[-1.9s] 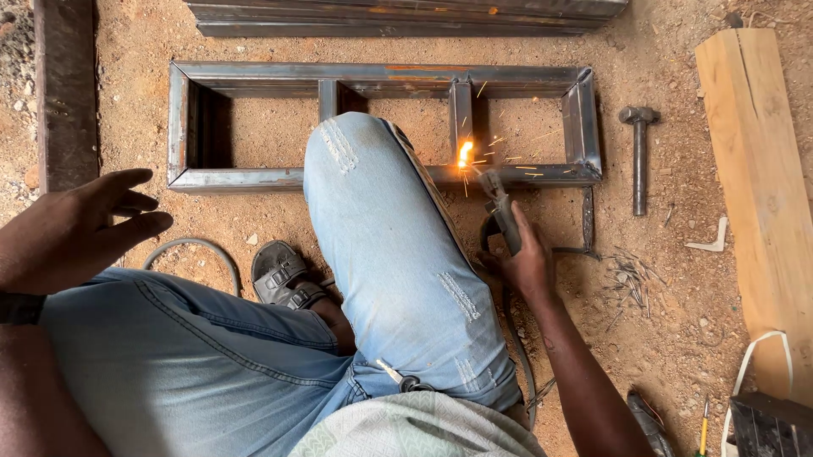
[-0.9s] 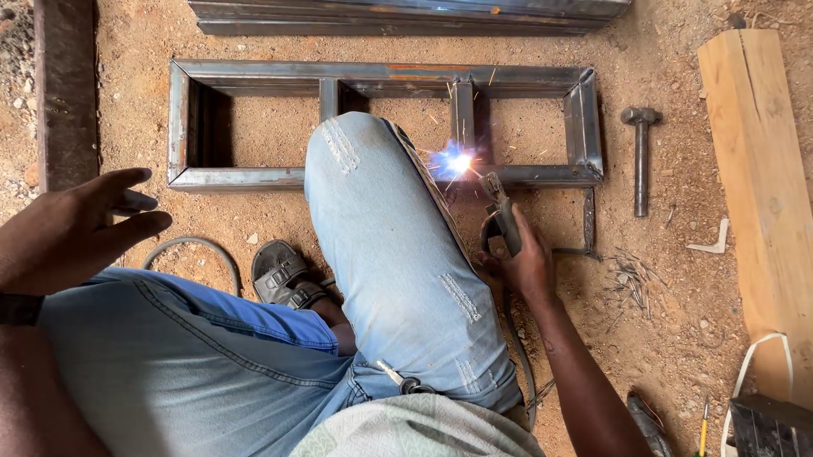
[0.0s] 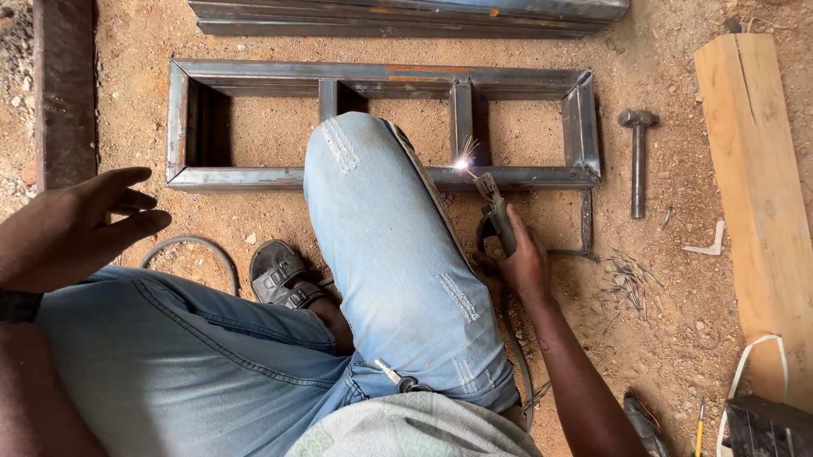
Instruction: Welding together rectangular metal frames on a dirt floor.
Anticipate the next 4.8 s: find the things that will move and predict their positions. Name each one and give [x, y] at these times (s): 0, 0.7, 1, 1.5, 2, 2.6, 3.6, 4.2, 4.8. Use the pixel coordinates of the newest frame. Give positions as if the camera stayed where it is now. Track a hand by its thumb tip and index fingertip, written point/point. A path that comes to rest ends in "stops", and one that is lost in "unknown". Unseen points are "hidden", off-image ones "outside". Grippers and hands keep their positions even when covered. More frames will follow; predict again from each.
welding electrode holder with rod: [498, 211] [505, 131] [493, 112] [488, 112] [485, 111] [493, 108] stops
right hand: [474, 257]/[513, 204] [481, 176]/[519, 130] [475, 154]/[505, 109] [470, 155]/[499, 108] [468, 155]/[497, 108] [473, 152]/[503, 104] [475, 154]/[504, 106] [475, 155]/[505, 109] [475, 152]/[507, 102]

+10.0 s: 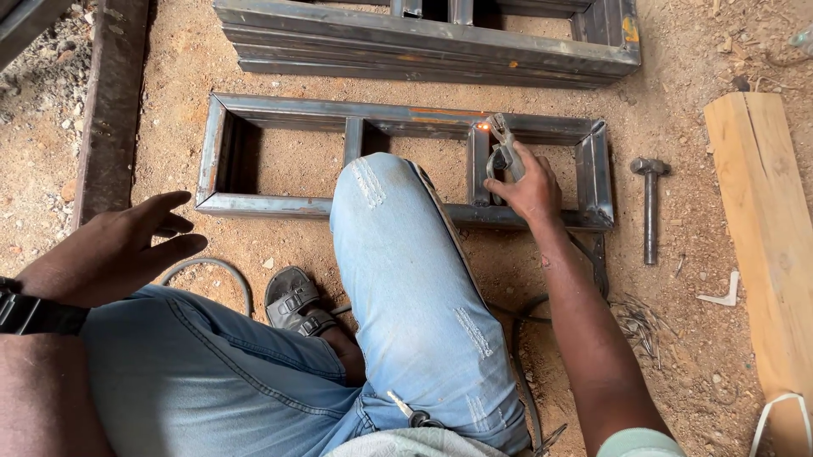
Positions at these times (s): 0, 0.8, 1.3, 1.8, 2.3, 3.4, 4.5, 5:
right hand: [485, 187]/[518, 143] [496, 174]/[522, 145] [473, 192]/[507, 143] [484, 186]/[522, 148] stops

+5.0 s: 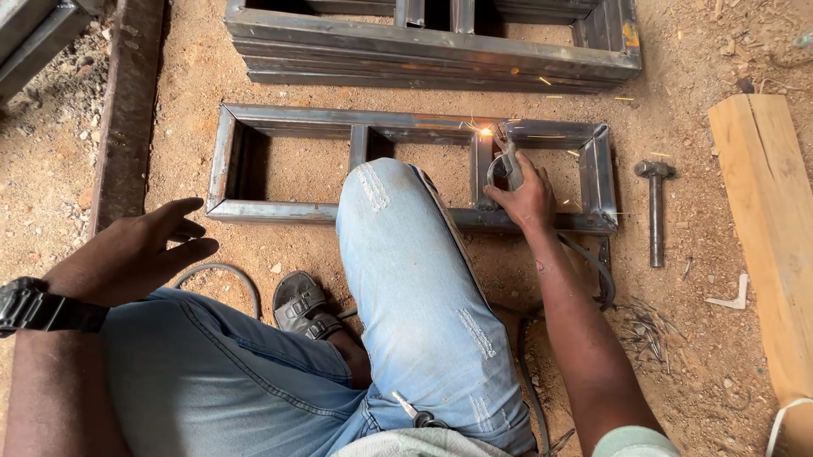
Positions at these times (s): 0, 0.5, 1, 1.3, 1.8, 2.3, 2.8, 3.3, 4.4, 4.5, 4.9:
welding electrode holder with rod: [508, 157] [510, 155] [509, 157] [512, 152] [509, 157] [511, 152] [505, 154] [385, 119] stops
left hand: [217, 247]/[198, 206] [217, 243]/[192, 204] [217, 244]/[193, 204] [217, 243]/[194, 202] [218, 245]/[197, 203] [218, 246]/[195, 205] [232, 248]/[217, 203] [391, 397]/[389, 353] [450, 425]/[467, 398] stops
right hand: [486, 192]/[521, 153] [486, 191]/[523, 152] [486, 193]/[521, 153] [486, 189]/[523, 150] [485, 193]/[520, 153] [485, 189]/[523, 149] [483, 187]/[515, 145] [388, 156]/[394, 113] [393, 165]/[395, 117] stops

